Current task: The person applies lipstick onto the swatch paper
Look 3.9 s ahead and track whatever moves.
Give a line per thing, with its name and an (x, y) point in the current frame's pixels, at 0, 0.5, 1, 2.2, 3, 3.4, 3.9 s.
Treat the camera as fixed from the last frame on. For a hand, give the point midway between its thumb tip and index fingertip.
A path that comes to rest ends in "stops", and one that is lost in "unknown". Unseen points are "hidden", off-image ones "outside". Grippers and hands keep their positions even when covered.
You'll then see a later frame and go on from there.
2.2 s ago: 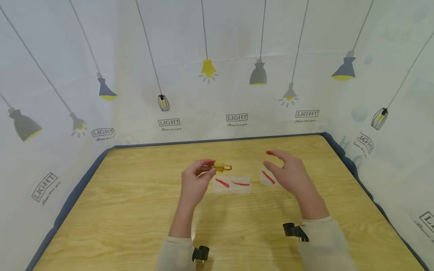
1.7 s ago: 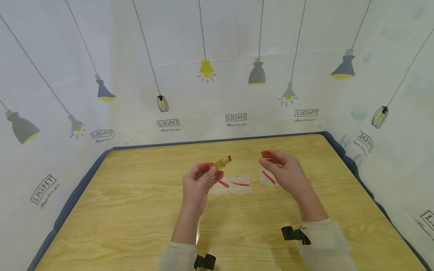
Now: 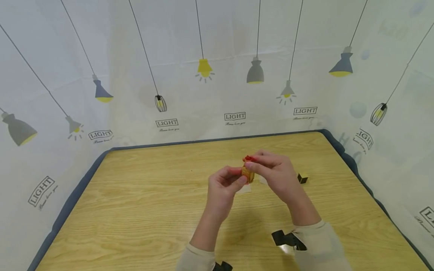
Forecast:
gold lipstick tube: (248, 173) (250, 171) (250, 174) (246, 182) (249, 179) (248, 177) (244, 169)
right hand: (245, 163) (247, 161) (247, 163) (244, 169) (247, 167) (245, 168) (254, 161)

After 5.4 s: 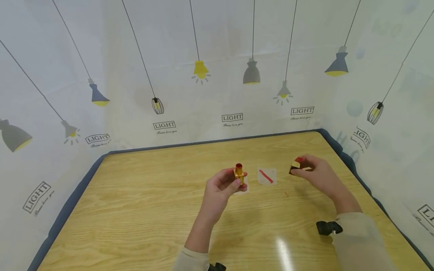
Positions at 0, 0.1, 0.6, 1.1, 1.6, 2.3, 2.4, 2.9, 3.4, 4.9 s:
black and gold lipstick cap: (295, 167) (294, 162) (275, 145) (262, 152) (260, 167) (257, 170) (256, 170) (253, 170) (254, 169) (251, 174)
left hand: (240, 174) (241, 174) (241, 173) (234, 170) (232, 170) (233, 170) (234, 170) (235, 169) (232, 166) (231, 170)
right hand: (288, 166) (287, 161) (270, 147) (261, 150) (261, 165) (258, 168) (257, 169) (253, 170) (257, 166) (256, 170)

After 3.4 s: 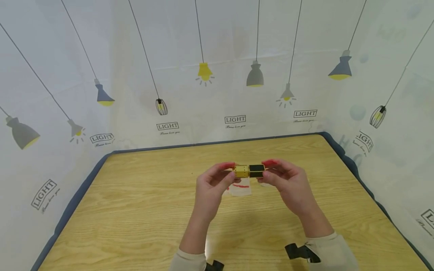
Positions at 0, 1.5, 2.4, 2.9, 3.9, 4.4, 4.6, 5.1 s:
gold lipstick tube: (241, 171) (239, 176) (239, 175) (242, 176) (296, 170) (303, 181) stops
black and gold lipstick cap: (256, 171) (254, 176) (253, 174) (253, 170) (296, 162) (302, 174) stops
left hand: (235, 168) (234, 171) (234, 171) (238, 170) (290, 170) (297, 178) (298, 180) (298, 181)
right hand: (260, 168) (259, 172) (258, 172) (260, 168) (294, 160) (300, 172) stops

